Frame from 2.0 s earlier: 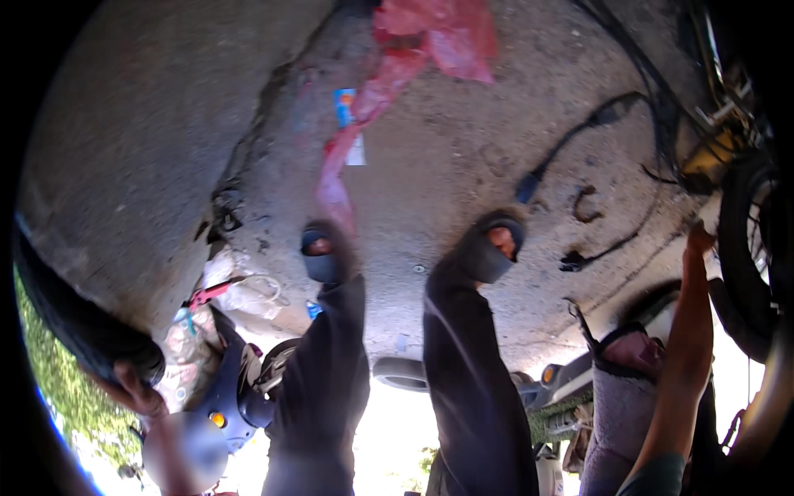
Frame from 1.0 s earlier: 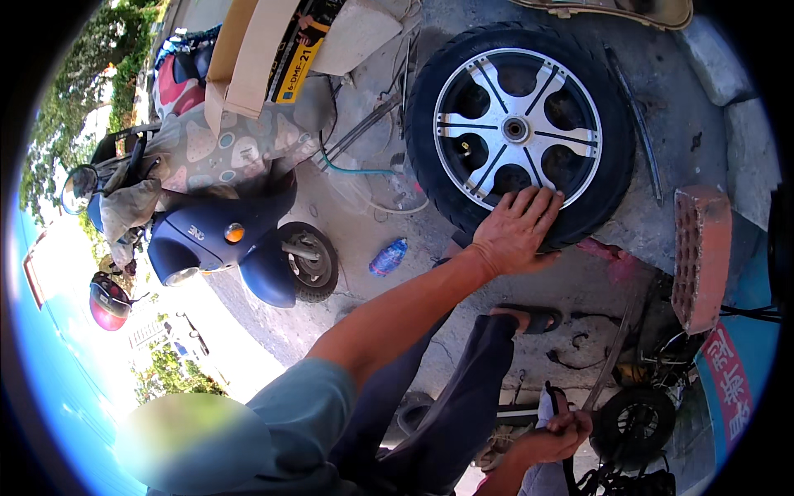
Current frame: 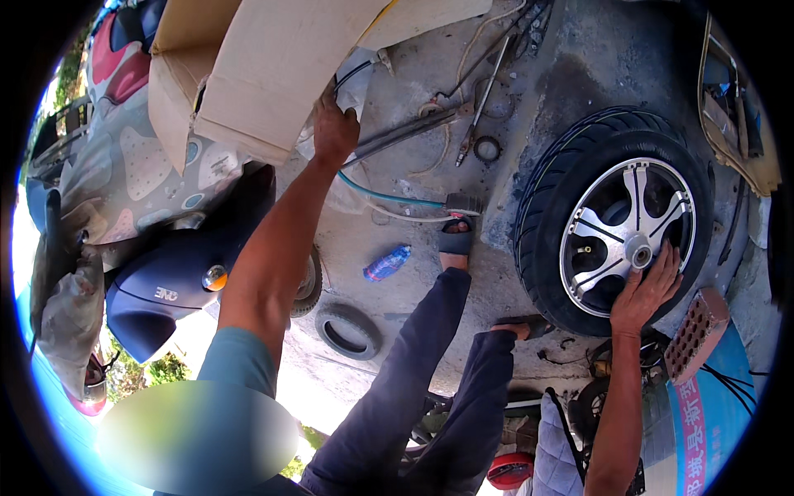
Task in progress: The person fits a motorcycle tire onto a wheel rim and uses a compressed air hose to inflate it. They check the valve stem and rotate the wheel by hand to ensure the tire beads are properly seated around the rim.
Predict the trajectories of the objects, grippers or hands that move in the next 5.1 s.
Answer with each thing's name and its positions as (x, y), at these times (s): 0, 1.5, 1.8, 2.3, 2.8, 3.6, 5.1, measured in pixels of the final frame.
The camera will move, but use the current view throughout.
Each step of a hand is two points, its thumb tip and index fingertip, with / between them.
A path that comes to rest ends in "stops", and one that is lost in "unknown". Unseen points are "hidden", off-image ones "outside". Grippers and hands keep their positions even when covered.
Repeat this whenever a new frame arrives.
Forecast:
air inflator hose with red gun and gauge: (366, 192) (442, 337) (452, 322) (456, 317) (456, 316) (455, 304) (345, 338)
left hand: (349, 110)/(331, 84) (596, 313)/(588, 314) (581, 293)/(571, 265) (600, 277)/(590, 245) (599, 276)/(598, 244) (448, 225)/(442, 192) (376, 259)/(362, 260)
right hand: (637, 262)/(666, 239) (625, 288)/(613, 270) (599, 254)/(605, 246) (586, 244)/(604, 242) (582, 245)/(605, 240) (591, 245)/(608, 244) (625, 305)/(641, 304)

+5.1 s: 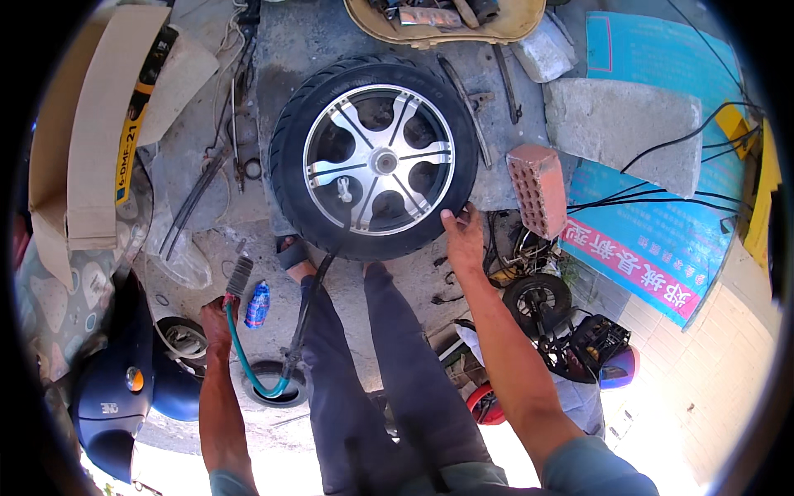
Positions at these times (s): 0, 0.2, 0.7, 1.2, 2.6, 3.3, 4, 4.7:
motorcycle wheel with black tire and silver rim: (378, 159) (374, 159) (374, 159) (374, 159) (375, 160) (363, 160) (353, 167) (353, 167)
air inflator hose with red gun and gauge: (248, 372) (205, 350) (131, 262) (179, 298) (128, 241) (129, 143) (126, 143) (117, 172)
red perforated brick: (537, 190) (537, 190) (537, 190) (537, 190) (537, 190) (537, 190) (520, 180) (544, 173)
left hand: (236, 298)/(228, 305) (208, 261)/(207, 274) (164, 254)/(157, 247) (225, 277)/(216, 270) (210, 251)/(208, 254) (197, 241)/(195, 248) (200, 254)/(199, 263) (207, 268)/(208, 276)
right hand: (444, 211)/(467, 203) (477, 179)/(490, 169) (514, 125)/(523, 103) (518, 122)/(524, 120) (455, 162)/(462, 146) (446, 170)/(448, 144) (525, 211)/(549, 183) (554, 195)/(573, 178)

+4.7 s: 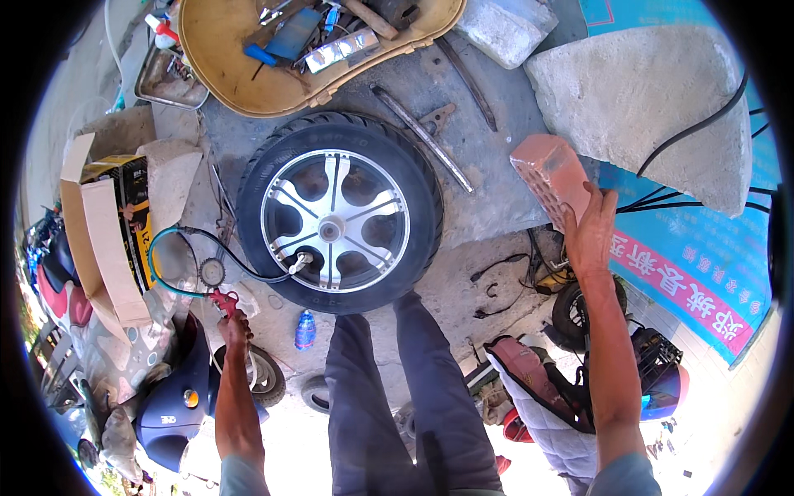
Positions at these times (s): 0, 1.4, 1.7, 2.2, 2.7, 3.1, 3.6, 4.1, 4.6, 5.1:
motorcycle wheel with black tire and silver rim: (336, 219) (329, 276) (330, 231) stops
air inflator hose with red gun and gauge: (153, 254) (144, 264) (145, 249) (146, 259) (146, 254) (163, 262) (164, 306) (173, 312) (165, 316) (167, 323)
shiny steel tire lever: (423, 136) (423, 136) (423, 136) (428, 127) (457, 177) (440, 173) (452, 194) stops
dark iron tire lever: (468, 83) (468, 83) (468, 83) (446, 82) (430, 101) (421, 102) stops
small rusty pliers: (433, 122) (433, 122) (433, 122) (411, 137) (398, 124) stops
small valve core tool: hidden hidden hidden hidden hidden hidden hidden (495, 103) (473, 135) (359, 245)
left hand: (241, 313)/(242, 319) (237, 320)/(234, 326) (236, 305)/(235, 311) (238, 311)/(238, 317) (234, 305)/(235, 310) (217, 286)/(206, 288) (287, 267)/(272, 268) (295, 261)/(282, 265) (301, 262)/(287, 259) (309, 266)/(302, 252)
right hand: (565, 210)/(588, 184) (370, 326)/(397, 316) (406, 237)/(448, 224) (427, 135)/(471, 102) (460, 173)/(472, 166) (428, 173)/(438, 165) (440, 163)/(437, 162) (491, 108)/(500, 103) (470, 134)/(476, 134) (350, 247)/(355, 241)

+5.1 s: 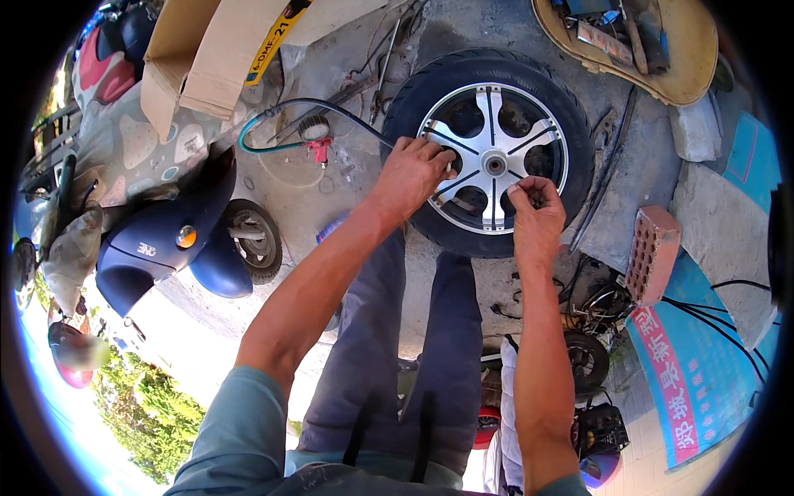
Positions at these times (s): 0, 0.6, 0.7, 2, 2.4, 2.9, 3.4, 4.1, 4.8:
air inflator hose with red gun and gauge: (244, 131) (245, 126) (244, 130) (246, 128) (245, 113) (262, 124) (219, 148) (303, 145) (303, 145)
small valve core tool: (521, 190) (485, 164) (482, 164) (492, 172) (486, 176) (475, 174) (445, 161) (460, 157) (455, 157)
left hand: (451, 174)/(452, 158) (455, 167)/(455, 160) (457, 167)/(457, 161) (449, 173)/(457, 153) (430, 158)/(442, 142) (439, 161)/(437, 142) (410, 160)/(420, 142) (422, 167)/(426, 155) (432, 169)/(434, 151)
right hand: (513, 186)/(519, 184) (485, 159)/(484, 157) (486, 159)/(485, 155) (496, 167)/(498, 166) (490, 170)/(491, 168) (476, 173)/(480, 171) (450, 161)/(452, 155) (465, 152)/(466, 150) (459, 162)/(459, 152)

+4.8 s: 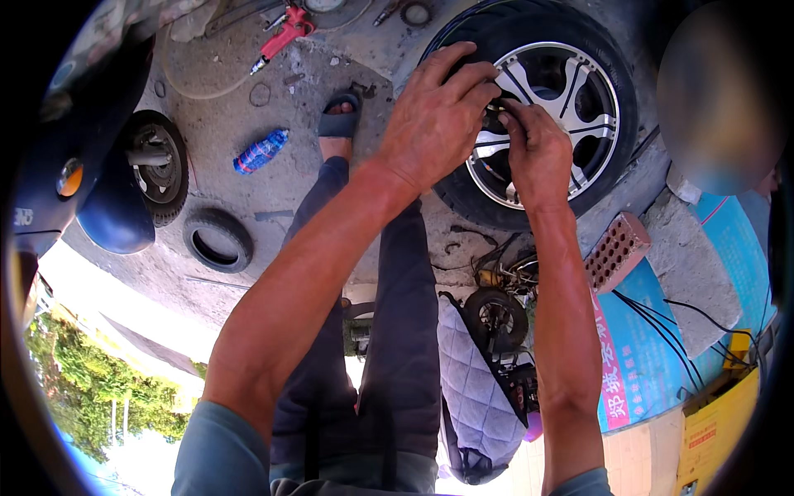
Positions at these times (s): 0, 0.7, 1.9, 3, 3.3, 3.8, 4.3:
small valve core tool: (504, 108) (530, 132) (522, 112) (510, 107) (514, 113) (511, 110) hidden
left hand: (478, 112)/(494, 93) (499, 115)/(498, 107) (498, 116)/(499, 105) (501, 115)/(503, 102) (496, 116)/(505, 103) (506, 110)/(509, 90) (506, 107)/(510, 89)
right hand: (510, 116)/(509, 103) (534, 149)/(529, 111) (529, 116)/(529, 103) (525, 119)/(533, 115) (524, 123)/(528, 115) (522, 110)/(532, 102) (536, 106)/(551, 112)

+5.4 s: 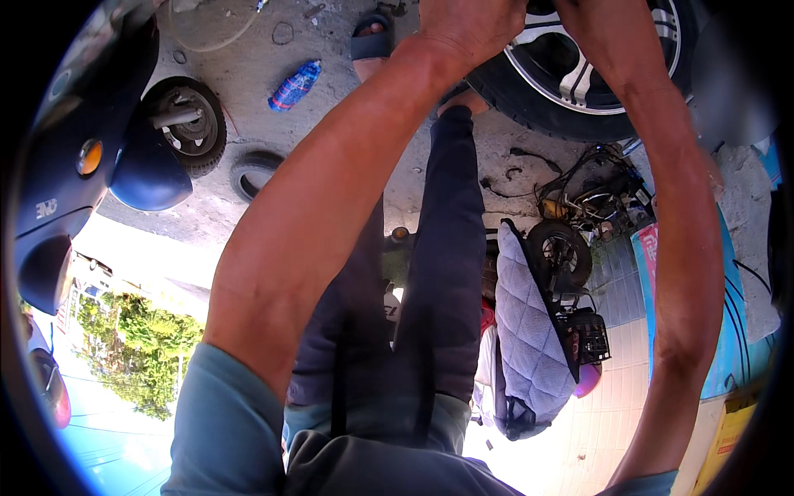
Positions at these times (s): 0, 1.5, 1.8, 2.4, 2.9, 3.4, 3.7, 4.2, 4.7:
air inflator hose with red gun and gauge: hidden hidden hidden (376, 32) (320, 32) (412, 62) (386, 48) (367, 42) (368, 33)
small valve core tool: hidden (704, 87) (695, 111) hidden hidden hidden hidden hidden hidden
right hand: outside (710, 95)/(709, 86) (695, 112)/(696, 112) outside (348, 51)/(328, 52) (404, 82)/(369, 97) (388, 62)/(350, 82) (378, 54)/(344, 76) (371, 47)/(338, 64)

